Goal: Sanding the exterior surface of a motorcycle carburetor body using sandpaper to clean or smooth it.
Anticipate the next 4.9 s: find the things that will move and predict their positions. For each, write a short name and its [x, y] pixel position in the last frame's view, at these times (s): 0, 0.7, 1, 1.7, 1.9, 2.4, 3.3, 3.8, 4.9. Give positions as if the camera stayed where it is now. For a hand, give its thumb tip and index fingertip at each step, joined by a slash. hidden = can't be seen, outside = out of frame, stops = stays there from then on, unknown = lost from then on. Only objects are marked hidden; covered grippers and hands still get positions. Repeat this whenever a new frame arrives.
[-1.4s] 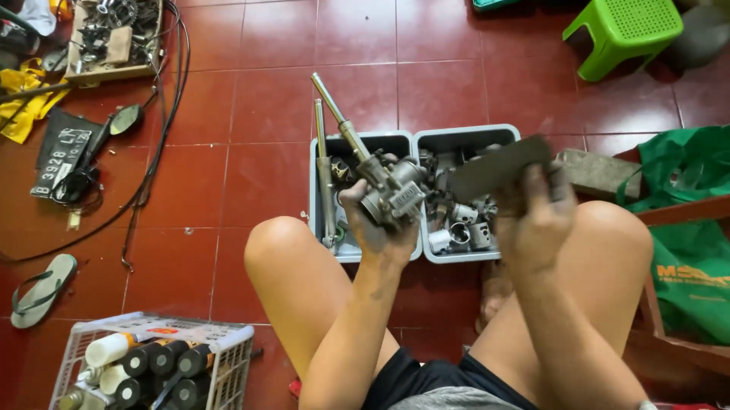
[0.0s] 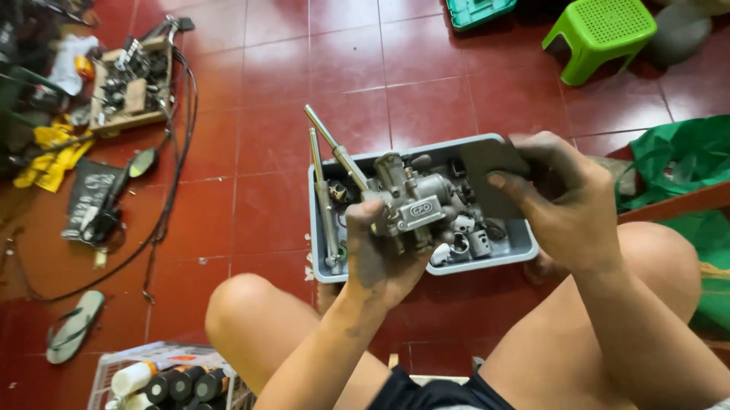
silver metal carburetor body: [411, 203] [409, 190] [374, 201] [365, 207] [369, 207] [366, 208] stops
sandpaper sheet: [497, 177] [465, 206] [430, 218] [419, 205] [430, 192] [422, 187] [422, 187] [430, 194] [430, 202]
left hand: [379, 201]/[439, 181] [405, 199]/[423, 199] [399, 217]/[372, 179] [387, 228]/[370, 193] [390, 226]/[371, 179] [390, 224]/[370, 190] [400, 227]/[372, 193] [389, 222]/[369, 182] [388, 226]/[359, 183]
right hand: [494, 179]/[507, 151] [461, 204]/[455, 184] [443, 212]/[419, 198] [424, 208]/[411, 197] [443, 215]/[415, 216] [421, 210]/[402, 204] [422, 210]/[397, 205] [423, 232]/[402, 223] [439, 246]/[409, 237]

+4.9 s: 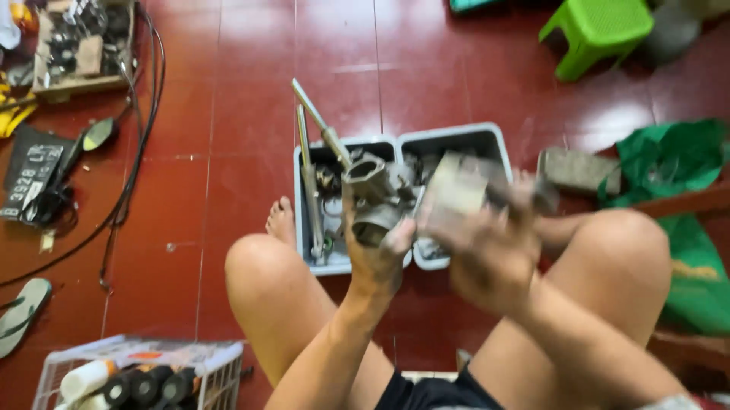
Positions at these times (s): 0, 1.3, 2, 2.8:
silver metal carburetor body: [378, 199] [379, 193] [386, 196] [414, 207]
sandpaper sheet: [461, 191] [474, 223] [485, 189] [487, 175]
left hand: [405, 217]/[373, 166] [351, 196]/[389, 161] [332, 196]/[416, 171] [379, 234]/[388, 172]
right hand: [467, 242]/[435, 230] [464, 265]/[460, 258] [493, 173]/[498, 162] [506, 179]/[499, 166]

